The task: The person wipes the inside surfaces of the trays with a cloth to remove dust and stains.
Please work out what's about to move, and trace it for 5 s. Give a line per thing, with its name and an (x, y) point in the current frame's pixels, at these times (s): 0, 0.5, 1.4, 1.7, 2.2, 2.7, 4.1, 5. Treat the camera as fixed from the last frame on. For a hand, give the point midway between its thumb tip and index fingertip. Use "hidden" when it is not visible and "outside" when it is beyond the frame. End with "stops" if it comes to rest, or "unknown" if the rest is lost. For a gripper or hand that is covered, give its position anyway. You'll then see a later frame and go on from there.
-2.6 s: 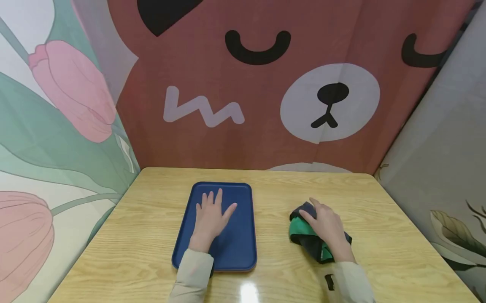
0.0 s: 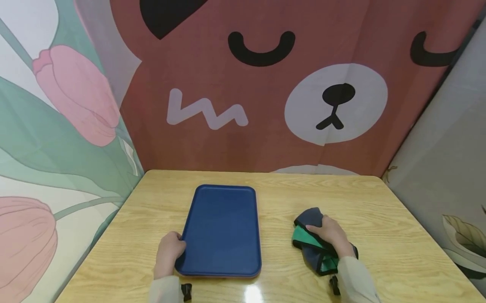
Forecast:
dark blue plastic tray: (222, 228) (221, 226) (224, 226) (224, 227) (226, 225) (242, 226) (268, 234) (277, 241)
green and gray cloth: (318, 241) (318, 235) (318, 237) (317, 238) (316, 235) (315, 229) (296, 232) (290, 230)
left hand: (182, 242) (183, 238) (192, 226) (193, 229) (197, 226) (206, 229) (232, 237) (243, 242)
right hand: (318, 222) (324, 214) (323, 216) (323, 217) (326, 213) (328, 203) (301, 200) (288, 195)

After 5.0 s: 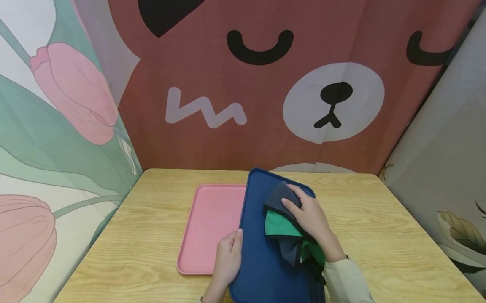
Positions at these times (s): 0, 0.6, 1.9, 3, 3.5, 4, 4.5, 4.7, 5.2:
dark blue plastic tray: (276, 238) (283, 241) (291, 246) (292, 247) (290, 246) (288, 246) (286, 246) stops
green and gray cloth: (289, 226) (289, 225) (294, 222) hidden (298, 224) (301, 225) (303, 226) (303, 227) (306, 228)
left hand: (242, 239) (249, 244) (265, 249) (263, 252) (261, 251) (259, 250) (255, 250) stops

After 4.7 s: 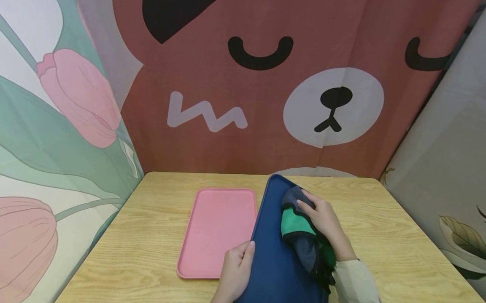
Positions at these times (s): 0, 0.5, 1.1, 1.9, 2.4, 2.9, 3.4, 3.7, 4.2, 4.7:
green and gray cloth: (304, 230) (307, 231) (310, 233) (310, 234) (310, 235) (307, 235) (302, 235) (299, 235) (294, 235) (289, 236)
right hand: (303, 196) (306, 197) (312, 200) unknown

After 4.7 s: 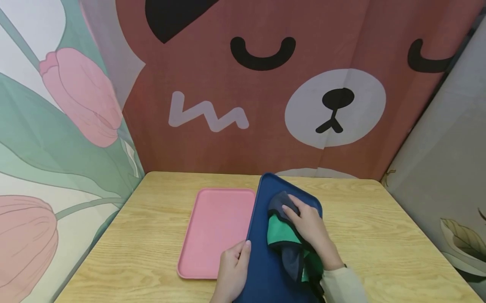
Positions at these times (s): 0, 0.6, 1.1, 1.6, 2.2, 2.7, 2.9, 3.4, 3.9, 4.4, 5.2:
green and gray cloth: (290, 237) (284, 238) (282, 239) (282, 240) (284, 240) (289, 243) (290, 243) (293, 244) (298, 246) (301, 246) (305, 247)

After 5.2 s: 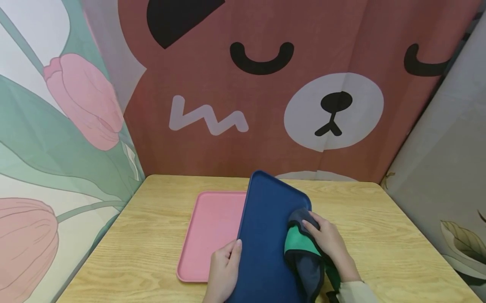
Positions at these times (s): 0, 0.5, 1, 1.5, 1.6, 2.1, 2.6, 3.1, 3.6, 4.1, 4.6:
green and gray cloth: (305, 249) (304, 250) (303, 251) (297, 253) (296, 252) (288, 254) (283, 255) (277, 257) (271, 259) (266, 261) (266, 261)

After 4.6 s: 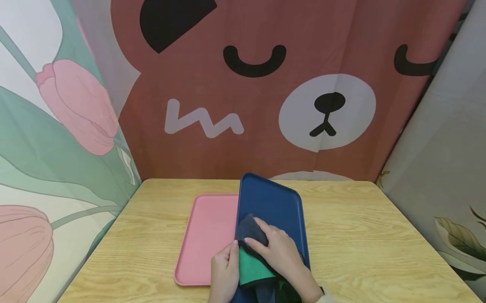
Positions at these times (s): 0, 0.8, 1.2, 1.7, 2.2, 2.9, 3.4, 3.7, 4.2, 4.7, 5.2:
dark blue plastic tray: (271, 247) (266, 245) (262, 244) (260, 242) (259, 241) (257, 241) stops
green and gray cloth: (262, 262) (265, 264) (270, 265) (279, 266) (289, 264) (293, 264) (290, 265) (286, 266) (280, 268) (273, 271) (266, 274)
left hand: (238, 252) (234, 252) (231, 251) (228, 250) (227, 250) stops
right hand: (251, 229) (256, 233) (262, 233) (272, 235) (284, 234) (289, 233) (285, 234) (280, 237) (271, 240) (261, 244) (253, 248)

